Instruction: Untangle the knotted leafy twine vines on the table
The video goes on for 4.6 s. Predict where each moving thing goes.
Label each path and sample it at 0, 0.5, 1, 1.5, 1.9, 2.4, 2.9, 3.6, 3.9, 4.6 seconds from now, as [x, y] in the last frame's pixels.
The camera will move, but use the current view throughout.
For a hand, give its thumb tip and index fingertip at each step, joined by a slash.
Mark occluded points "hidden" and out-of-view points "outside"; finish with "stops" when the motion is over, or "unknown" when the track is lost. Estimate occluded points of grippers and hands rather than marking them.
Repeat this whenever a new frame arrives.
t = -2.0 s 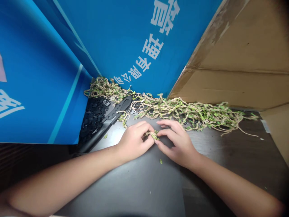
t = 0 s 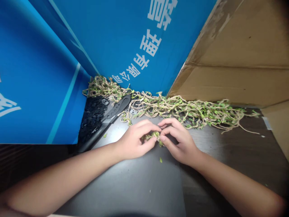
left hand: [156, 138]/[161, 133] [156, 136]/[156, 136] [156, 137]/[157, 137] [156, 137]/[156, 137] [156, 138]/[156, 138] [156, 134]/[155, 134] [155, 135]/[158, 131] [153, 137]/[157, 129] [153, 137]/[156, 129] [150, 138]/[155, 127]
right hand: [162, 137]/[162, 138] [166, 138]/[159, 136] [168, 142]/[158, 141] [164, 139]/[161, 138] [162, 141]/[161, 140] [161, 141]/[160, 142] [160, 138]/[158, 137] [161, 137]/[161, 139] [159, 140]/[158, 136] [161, 141]/[155, 137]

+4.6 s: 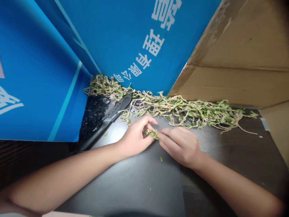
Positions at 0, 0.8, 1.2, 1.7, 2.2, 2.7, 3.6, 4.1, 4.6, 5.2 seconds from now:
knotted leafy twine vine: [153, 134] [156, 134] [156, 132] [156, 131] [157, 135] [157, 141] [156, 136] [157, 138] stops
right hand: [161, 140]/[156, 135] [162, 137]/[161, 137] [164, 137]/[163, 137] [163, 135]/[159, 132] [158, 150]/[168, 153] [163, 138]/[159, 136] [159, 143]/[160, 135] [160, 142]/[159, 144] [162, 138]/[159, 136] [162, 141]/[162, 142]

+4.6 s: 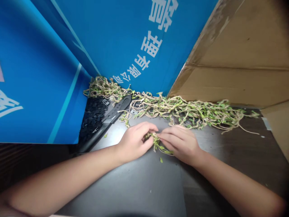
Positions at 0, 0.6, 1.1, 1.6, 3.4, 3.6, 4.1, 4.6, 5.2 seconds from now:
knotted leafy twine vine: [157, 142] [156, 140] [156, 134] [162, 135] [282, 172] stops
left hand: [150, 137]/[157, 132] [150, 137]/[157, 132] [151, 134]/[154, 133] [154, 138]/[157, 136] [156, 143]/[156, 139] [144, 129]/[144, 129] [153, 112]/[153, 108] [158, 101]/[155, 103] [145, 97]/[140, 103]
right hand: [162, 139]/[158, 137] [162, 142]/[162, 143] [159, 138]/[159, 138] [170, 134]/[174, 142] [247, 136]/[249, 133] [215, 121]/[208, 117] [183, 107]/[184, 109] [203, 104]/[201, 106] [222, 112]/[218, 118]

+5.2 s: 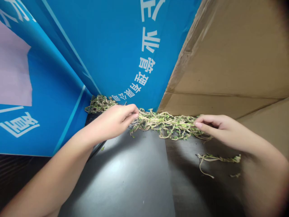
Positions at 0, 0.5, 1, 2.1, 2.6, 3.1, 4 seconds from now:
long leafy twine vine: hidden hidden hidden [187, 98] [180, 137] [160, 163] [174, 135]
leafy twine strand: [160, 124] [163, 140] [163, 140] [163, 140] [163, 140] [163, 140] hidden
left hand: [138, 116]/[135, 119] [144, 126]/[142, 126] [157, 127]/[159, 121] [121, 77]/[118, 86] [112, 123]/[102, 125] [124, 142]/[120, 140] [144, 119]/[139, 116]
right hand: [195, 126]/[195, 130] [175, 124]/[172, 122] [173, 124]/[172, 126] unknown

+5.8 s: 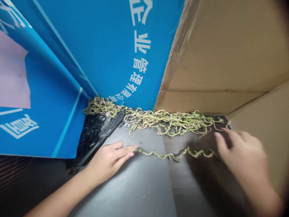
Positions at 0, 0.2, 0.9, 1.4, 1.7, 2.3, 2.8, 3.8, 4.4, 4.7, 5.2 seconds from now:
long leafy twine vine: [176, 157] [187, 153] [175, 150] [184, 153] [190, 153] [187, 152] [184, 151] stops
left hand: [130, 154]/[137, 146] [136, 159]/[140, 153] [135, 157]/[132, 162] [146, 152]/[141, 156] [147, 153]/[143, 153] [141, 148]/[138, 153] [139, 143]/[139, 151] [141, 142]/[141, 152] [139, 139]/[142, 146] [142, 143]/[146, 153] [141, 141]/[147, 147]
right hand: [210, 137]/[209, 130] [146, 153]/[141, 139] [177, 143]/[187, 152] [208, 126]/[211, 126] [148, 147]/[142, 134] [146, 148]/[145, 151] [146, 146]/[143, 147] [148, 141]/[146, 144] [144, 145]/[145, 148] [148, 140]/[143, 138] [145, 148]/[146, 153]

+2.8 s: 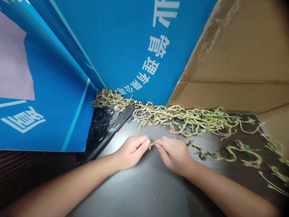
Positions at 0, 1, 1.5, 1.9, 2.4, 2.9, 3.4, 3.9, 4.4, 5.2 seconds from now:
long leafy twine vine: [205, 156] [203, 156] [202, 155] [202, 155] [203, 155] [204, 154] [203, 151] [202, 149] stops
left hand: [149, 142]/[149, 150] [152, 141]/[151, 151] [150, 138]/[153, 145] [154, 143]/[157, 153] [152, 140]/[159, 147] [150, 147]/[154, 149] [152, 153]/[147, 154] [154, 152]/[149, 155] [152, 150]/[150, 155] [148, 144]/[152, 153]
right hand: [157, 145]/[154, 146] [160, 140]/[157, 143] [155, 143]/[154, 147] [159, 139]/[153, 136] [155, 147]/[155, 152] [155, 152]/[157, 156] [158, 152]/[154, 148] [159, 151]/[157, 150] [157, 150]/[158, 151] [163, 138]/[161, 136]

